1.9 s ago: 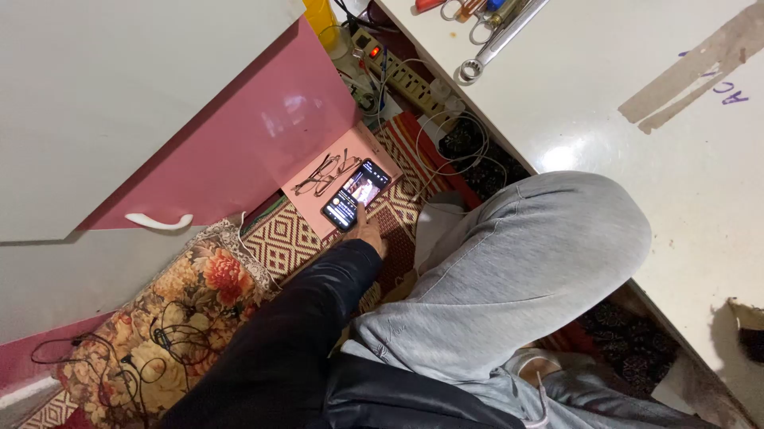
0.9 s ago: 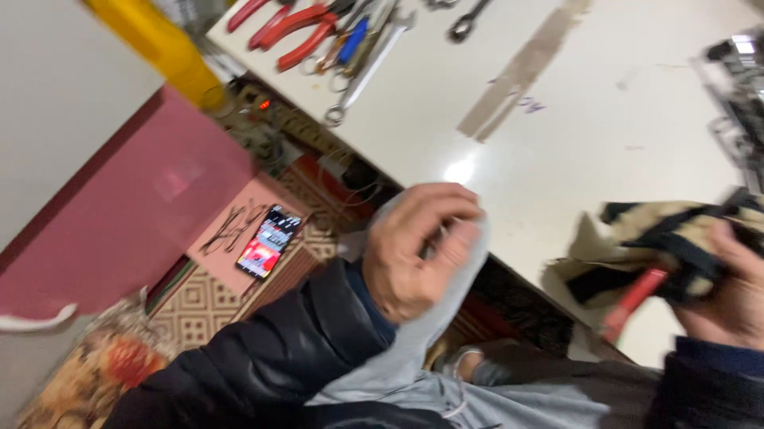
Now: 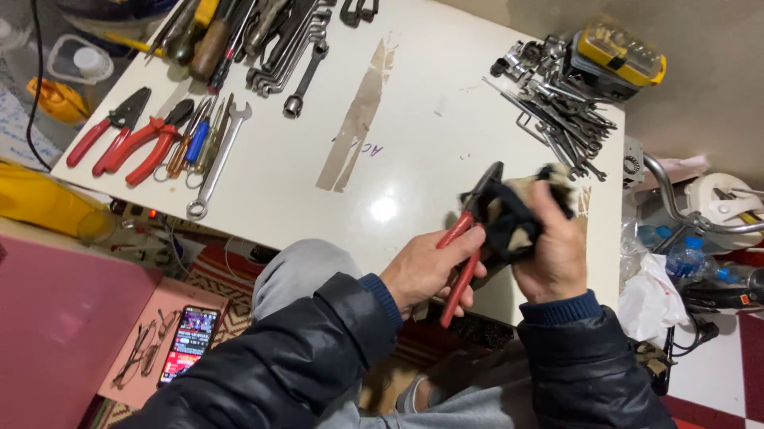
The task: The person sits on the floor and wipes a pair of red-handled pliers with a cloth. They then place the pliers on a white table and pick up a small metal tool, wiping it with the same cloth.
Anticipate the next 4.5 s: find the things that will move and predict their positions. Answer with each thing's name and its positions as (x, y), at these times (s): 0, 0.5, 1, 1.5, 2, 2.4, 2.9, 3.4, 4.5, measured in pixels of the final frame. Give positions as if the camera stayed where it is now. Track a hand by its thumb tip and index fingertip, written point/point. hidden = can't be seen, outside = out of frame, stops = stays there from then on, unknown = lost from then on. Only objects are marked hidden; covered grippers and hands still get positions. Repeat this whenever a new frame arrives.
red-handled combination pliers: (468, 229) (476, 252) (456, 242) (461, 240) (464, 246) (466, 242) (464, 246) (461, 244) (457, 249)
black and beige cloth: (516, 217) (510, 223) (512, 225) (502, 223) (506, 249) (510, 254) (500, 238) (491, 237) (491, 229)
left hand: (477, 235)/(473, 257) (482, 270)/(481, 284) (465, 264)/(468, 252) (458, 279)/(463, 258) (446, 294)/(466, 257) (446, 289)/(473, 245) (447, 292)/(470, 251) (451, 287)/(476, 252) (452, 280)/(463, 254)
right hand: (543, 187)/(532, 179) (496, 202)/(508, 202) (480, 225)/(517, 189) (470, 223)/(492, 194) (481, 234)/(487, 214) (511, 217)/(513, 210) (478, 233)/(487, 218) (475, 241)/(483, 211) (471, 230)/(477, 215)

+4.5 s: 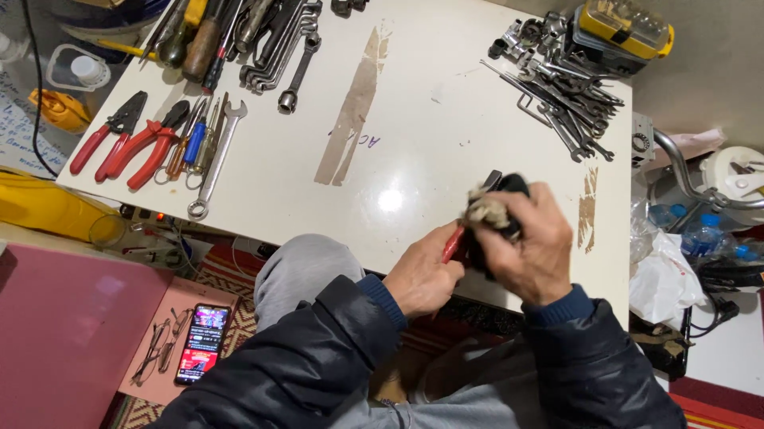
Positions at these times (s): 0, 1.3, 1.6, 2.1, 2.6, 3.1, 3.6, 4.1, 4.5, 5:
red-handled combination pliers: (460, 236) (479, 241) (482, 234) (493, 244) (490, 246) (480, 247) (481, 250) (484, 247) (486, 251) (454, 208)
black and beige cloth: (493, 214) (521, 216) (520, 219) (535, 210) (544, 207) (527, 200) (531, 200) (535, 201) (535, 204) (497, 217)
left hand: (455, 268)/(466, 240) (484, 240)/(491, 254) (493, 246)/(493, 247) (502, 252)/(507, 265) (496, 250)/(499, 267) (497, 262)/(494, 266) (499, 270)/(497, 271) (501, 266)/(497, 270) (498, 272)/(497, 273) (491, 237)/(470, 220)
right hand: (473, 216)/(478, 200) (524, 193)/(529, 172) (507, 202)/(522, 179) (547, 183)/(561, 162) (536, 191)/(541, 170) (505, 208)/(525, 171) (501, 209)/(517, 181) (544, 191)/(531, 177) (542, 181)/(551, 164) (515, 186)/(488, 177)

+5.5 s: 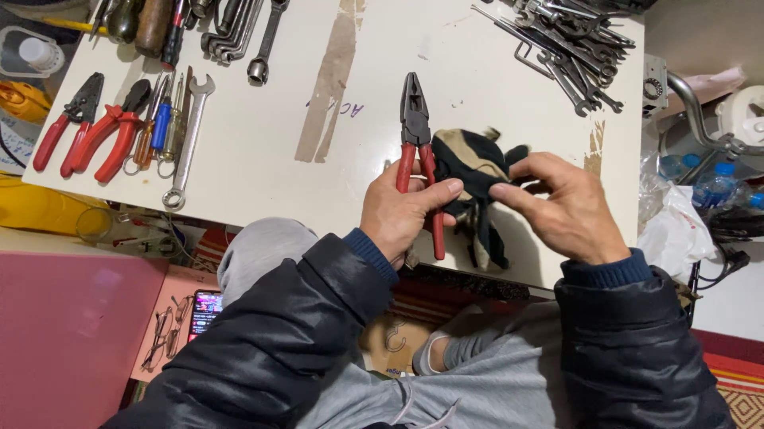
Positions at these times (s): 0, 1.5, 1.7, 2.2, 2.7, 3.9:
red-handled combination pliers: (417, 161) (465, 202) (468, 220) (482, 203) (496, 207) (479, 198)
black and beige cloth: (475, 179) (497, 167) (479, 156) (506, 155) (548, 147) (504, 158)
left hand: (455, 182)/(433, 171) (488, 230)/(486, 216) (494, 246)/(493, 232) (493, 239)/(488, 221) (498, 250)/(488, 231) (493, 238)/(478, 224)
right hand: (498, 196)/(508, 178) (498, 144)/(507, 134) (470, 169)/(492, 152) (517, 133)/(539, 114) (592, 109)/(579, 112) (503, 150)/(508, 146)

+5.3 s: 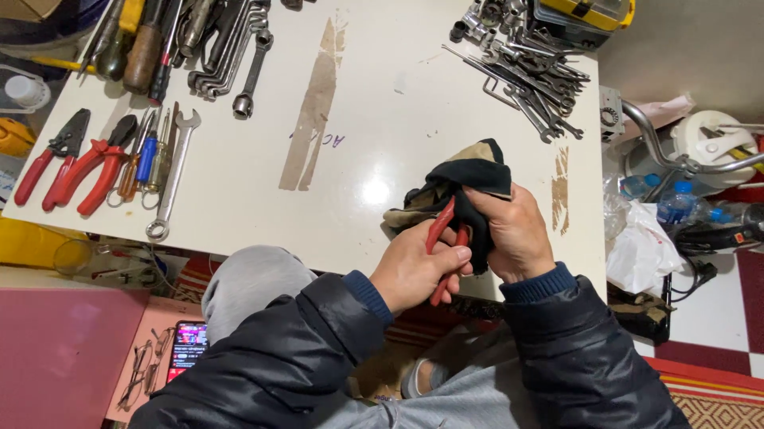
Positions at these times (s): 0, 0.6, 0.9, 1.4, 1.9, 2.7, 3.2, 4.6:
red-handled combination pliers: (452, 223) (458, 227) (468, 237) (446, 231) (452, 225) (454, 228) (476, 239) (459, 236)
black and beige cloth: (463, 191) (516, 181) (563, 172) (460, 194) (469, 193) (474, 193) (476, 199) (482, 201)
left hand: (465, 250)/(458, 243) (459, 259)/(456, 254) (459, 275)/(461, 270) (455, 259)/(453, 248) (455, 257)/(456, 250) (442, 256)/(435, 250) (472, 258)/(465, 258) (455, 271)/(449, 264)
right hand: (463, 184)/(468, 182) (548, 160)/(554, 148) (597, 159)/(591, 143) (460, 187)/(464, 153) (473, 180)/(478, 140) (491, 173)/(503, 154) (494, 169)/(495, 147) (500, 172)/(489, 166)

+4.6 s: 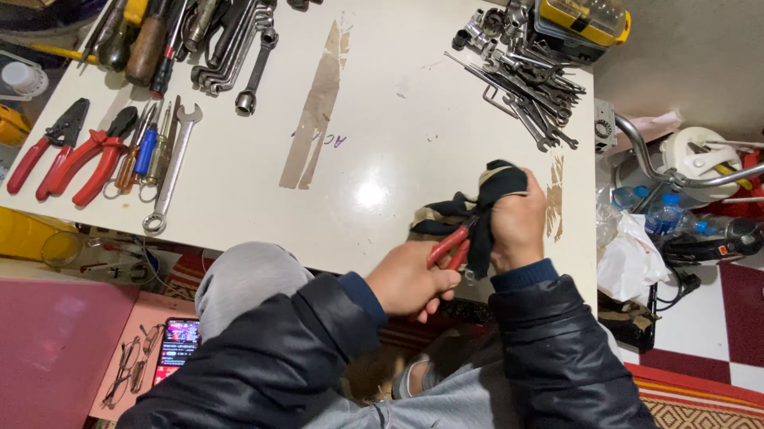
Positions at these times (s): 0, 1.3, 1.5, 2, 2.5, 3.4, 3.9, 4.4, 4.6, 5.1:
black and beige cloth: (480, 209) (478, 205) (464, 209) (514, 187) (501, 198) (503, 200) (483, 199) (472, 207) (470, 210) (463, 201)
left hand: (451, 276)/(445, 269) (450, 267)/(440, 276) (449, 267)/(450, 276) (462, 278)/(479, 274) (462, 283)/(477, 274) (451, 272)/(454, 275) (449, 267)/(449, 267) (451, 270)/(446, 270) (434, 270)/(429, 260) (446, 264)/(445, 263)
right hand: (498, 181)/(487, 175) (476, 183)/(485, 174) (456, 182)/(470, 179) (534, 154)/(506, 157) (475, 179)/(486, 185) (491, 176)/(485, 180) (487, 175)/(483, 179) (473, 185)/(472, 186) (473, 188)/(471, 188) (464, 194)/(456, 194)

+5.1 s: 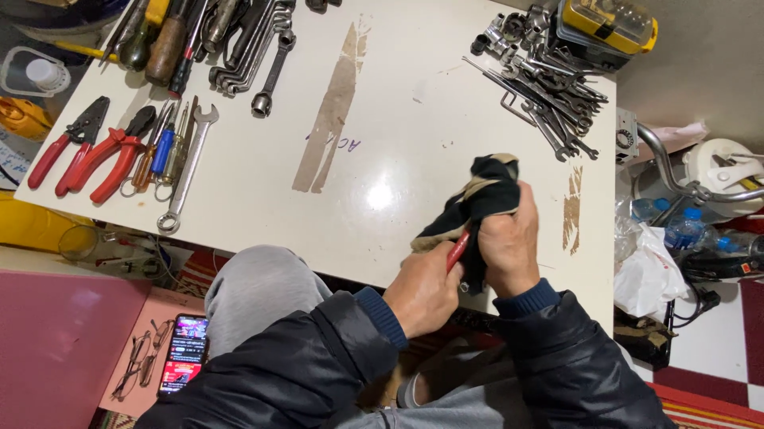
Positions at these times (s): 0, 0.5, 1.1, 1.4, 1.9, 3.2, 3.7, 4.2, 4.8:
red-handled combination pliers: (460, 247) (459, 238) (468, 245) (459, 244) (470, 240) (461, 239) (439, 229) (428, 216) (445, 232)
black and beige cloth: (480, 205) (486, 198) (497, 199) (478, 207) (503, 194) (489, 197) (467, 200) (487, 198) (461, 197)
left hand: (459, 268)/(458, 266) (461, 259)/(459, 269) (461, 269)/(458, 269) (454, 264)/(453, 268) (470, 266)/(475, 264) (467, 264)/(471, 249) (448, 244)/(451, 239) (438, 244)/(426, 210) (446, 258)/(447, 239)
right hand: (481, 197)/(473, 197) (485, 185)/(476, 188) (500, 176)/(497, 177) (482, 191)/(466, 191) (516, 166)/(519, 173) (480, 189)/(486, 181) (463, 206)/(468, 187) (509, 182)/(507, 167) (473, 171)/(475, 169)

